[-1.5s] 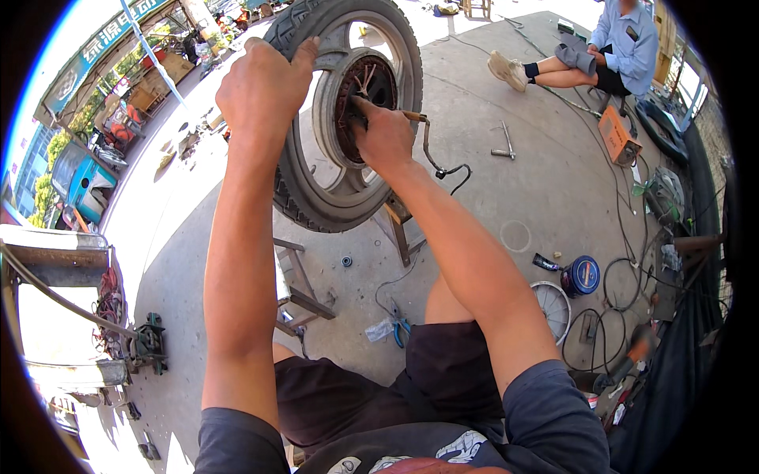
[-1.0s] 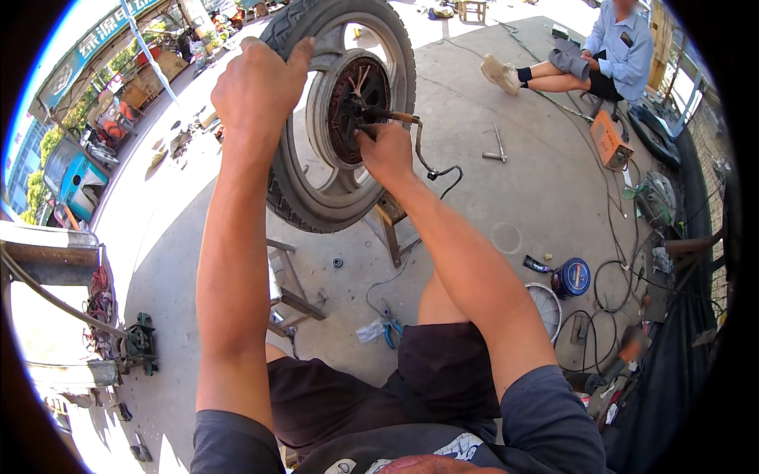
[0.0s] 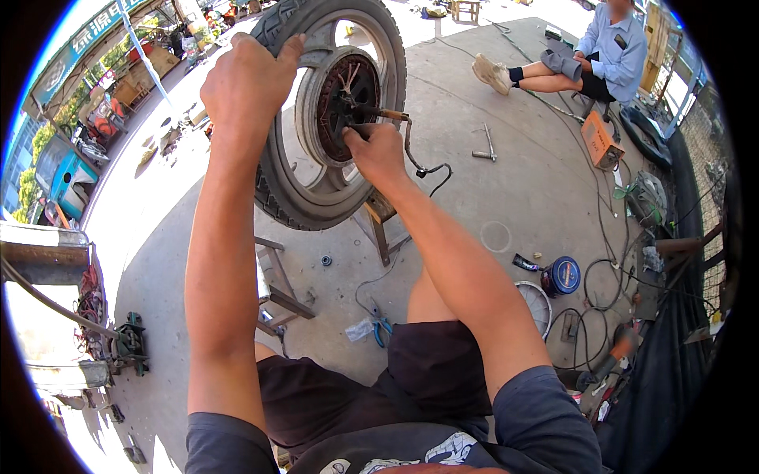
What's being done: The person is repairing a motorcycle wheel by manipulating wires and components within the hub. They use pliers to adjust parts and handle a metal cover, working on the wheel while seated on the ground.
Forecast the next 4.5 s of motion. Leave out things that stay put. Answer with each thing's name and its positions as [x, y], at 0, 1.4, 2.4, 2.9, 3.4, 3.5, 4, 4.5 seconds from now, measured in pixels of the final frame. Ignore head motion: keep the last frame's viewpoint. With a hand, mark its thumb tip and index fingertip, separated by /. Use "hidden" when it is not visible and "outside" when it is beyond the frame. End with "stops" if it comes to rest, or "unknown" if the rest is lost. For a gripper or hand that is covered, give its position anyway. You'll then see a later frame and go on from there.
right hand: [346, 130]/[350, 142] [356, 146]/[358, 152] [356, 148]/[351, 131] [356, 152]/[350, 126] [360, 128]/[354, 125] [366, 121]/[355, 127] [383, 111]/[362, 119] [373, 105]/[356, 114]

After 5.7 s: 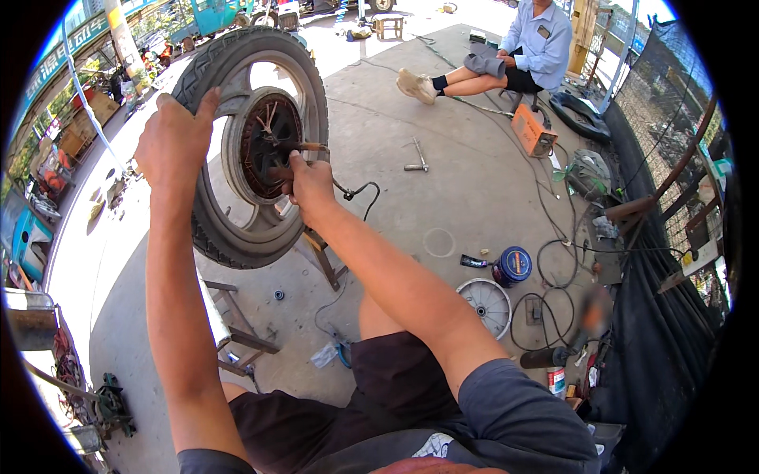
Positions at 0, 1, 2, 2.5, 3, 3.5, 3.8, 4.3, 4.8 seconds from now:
motorcycle wheel with open hub motor: [259, 147] [259, 147] [259, 148] [262, 146] [257, 149] [257, 151] [257, 148] [255, 148] [243, 159]
left hand: [215, 93]/[168, 116] [215, 92]/[172, 115] [213, 92]/[170, 114] [213, 91]/[169, 112] [214, 92]/[170, 115] [214, 93]/[170, 118] [212, 97]/[167, 119] [204, 103]/[162, 124] [183, 128]/[147, 154]
right hand: [293, 151]/[283, 167] [332, 105]/[308, 119] [335, 87]/[314, 102] [314, 141]/[303, 148] [287, 183]/[288, 147] [280, 182]/[283, 146] [285, 190]/[288, 190] [291, 197]/[295, 201] [294, 218]/[304, 217]

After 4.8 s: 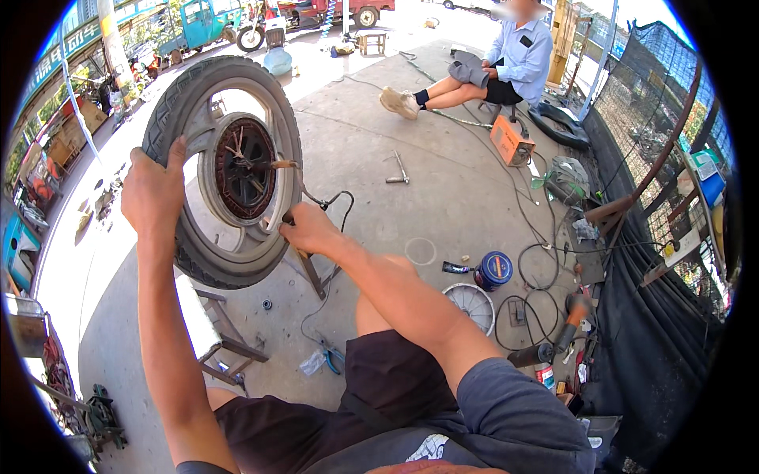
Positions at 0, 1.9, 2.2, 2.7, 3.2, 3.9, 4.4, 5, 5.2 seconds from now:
motorcycle wheel with open hub motor: [235, 171] [233, 175] [237, 176] [230, 186] [233, 200] [235, 254] [253, 272] [255, 278] [258, 279]
left hand: [181, 140]/[146, 163] [188, 145]/[152, 165] [183, 154]/[150, 178] [170, 186]/[133, 198] [159, 246]/[129, 249] [145, 283]/[158, 301] [171, 299]/[182, 316] [180, 302]/[182, 318] [183, 304]/[179, 320]
right hand: [281, 228]/[291, 228] [270, 226]/[272, 240] [345, 147]/[302, 171] [312, 144]/[326, 154] [296, 158]/[295, 168] [291, 204]/[320, 194] [298, 219]/[327, 208] [299, 227]/[323, 211] [300, 228]/[323, 211]

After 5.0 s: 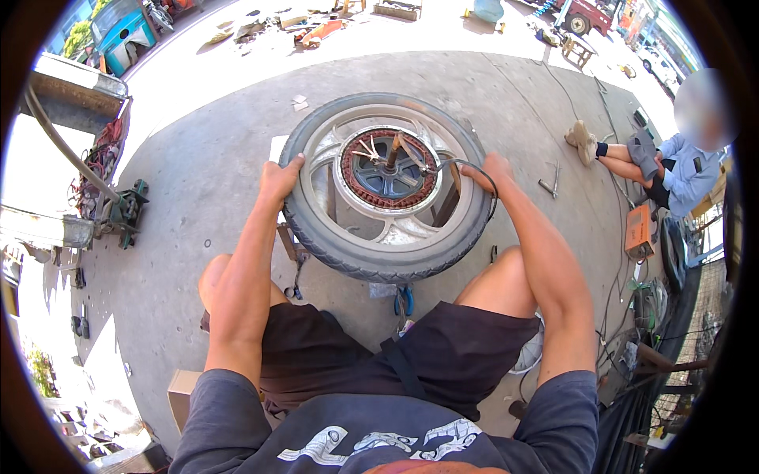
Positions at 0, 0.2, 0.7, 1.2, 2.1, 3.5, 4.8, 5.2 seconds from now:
black motor cable with wire ends: [482, 172] [482, 172] [482, 172] [482, 172] [490, 174] [475, 213] [558, 260] [584, 280]
small axle nut and washers: [427, 169] [427, 169] [427, 169] [427, 169] [427, 169] [420, 176] [481, 213] [509, 227]
left hand: [303, 156]/[290, 172] [304, 160]/[285, 172] [343, 121]/[344, 117] [379, 129]/[375, 126] [253, 141]/[242, 149] [405, 156]/[418, 172] [437, 167]/[445, 187] [440, 162]/[447, 176]
right hand: [462, 169]/[488, 171] [462, 170]/[488, 171] [461, 172]/[488, 170] [460, 176]/[486, 172] [470, 168]/[489, 171] [463, 186]/[457, 177] [457, 200]/[463, 187] [477, 214]/[482, 202]

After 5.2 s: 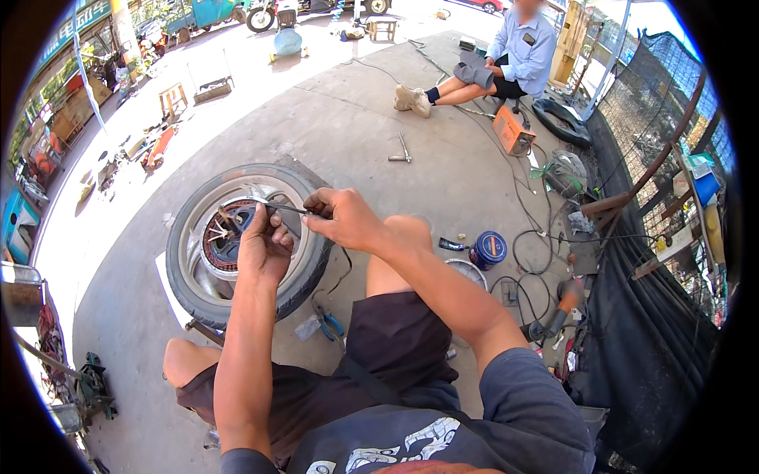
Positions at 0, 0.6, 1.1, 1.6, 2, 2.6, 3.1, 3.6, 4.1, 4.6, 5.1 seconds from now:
black motor cable with wire ends: [287, 207] [298, 161] [331, 151] [334, 149] [325, 131] [343, 221] [386, 196] [379, 150] [369, 137] [351, 140] [369, 163]
small axle nut and washers: [313, 212] [350, 170] [348, 158] [358, 159] [397, 156] [447, 129] [418, 107] [392, 141] [405, 155] [417, 166] [408, 174]
left hand: [258, 201]/[268, 208] [235, 192]/[250, 191] [326, 167]/[329, 142] [316, 140]/[310, 139] [261, 136]/[258, 137] [284, 231]/[280, 221] [406, 105]/[396, 141] [375, 140]/[382, 164] [349, 138]/[360, 160] [323, 144]/[335, 167] [331, 165]/[342, 130]
right hand: [307, 220]/[309, 208] [343, 177]/[347, 166] [345, 166]/[348, 151] [355, 166]/[357, 152] [393, 159]/[395, 147] [440, 131]/[443, 124] [420, 114]/[418, 95] [392, 148]/[396, 131] [403, 161]/[406, 146] [416, 173]/[418, 160] [410, 181]/[405, 162]

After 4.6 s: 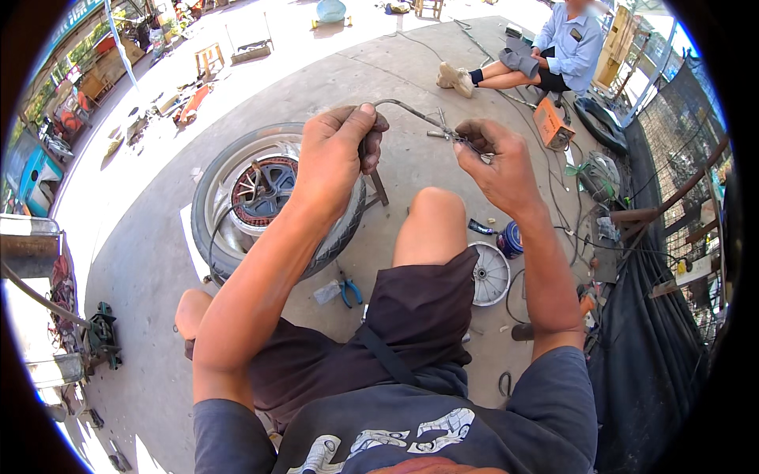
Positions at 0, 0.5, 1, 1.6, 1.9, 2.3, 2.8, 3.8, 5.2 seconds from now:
black motor cable with wire ends: [400, 104] [415, 129] [426, 150] [420, 156] [410, 160] [400, 159] [375, 147] [375, 140] [348, 133]
small axle nut and washers: [463, 140] [454, 145] [446, 153] [446, 160] [456, 162] [462, 160] [494, 164] hidden hidden
left hand: [372, 105]/[381, 129] [377, 127]/[392, 93] [412, 152]/[418, 141] [406, 162]/[411, 146] [392, 159]/[390, 151] [374, 157]/[375, 148] [353, 150]/[353, 140] [355, 151]/[365, 130] [323, 142]/[328, 126]
right hand: [460, 147]/[463, 134] [454, 153]/[451, 134] [447, 163]/[450, 143] [444, 171]/[444, 151] [454, 171]/[453, 151] [459, 172]/[458, 156] [491, 168]/[490, 164] [493, 344]/[506, 347] [516, 226]/[508, 226]

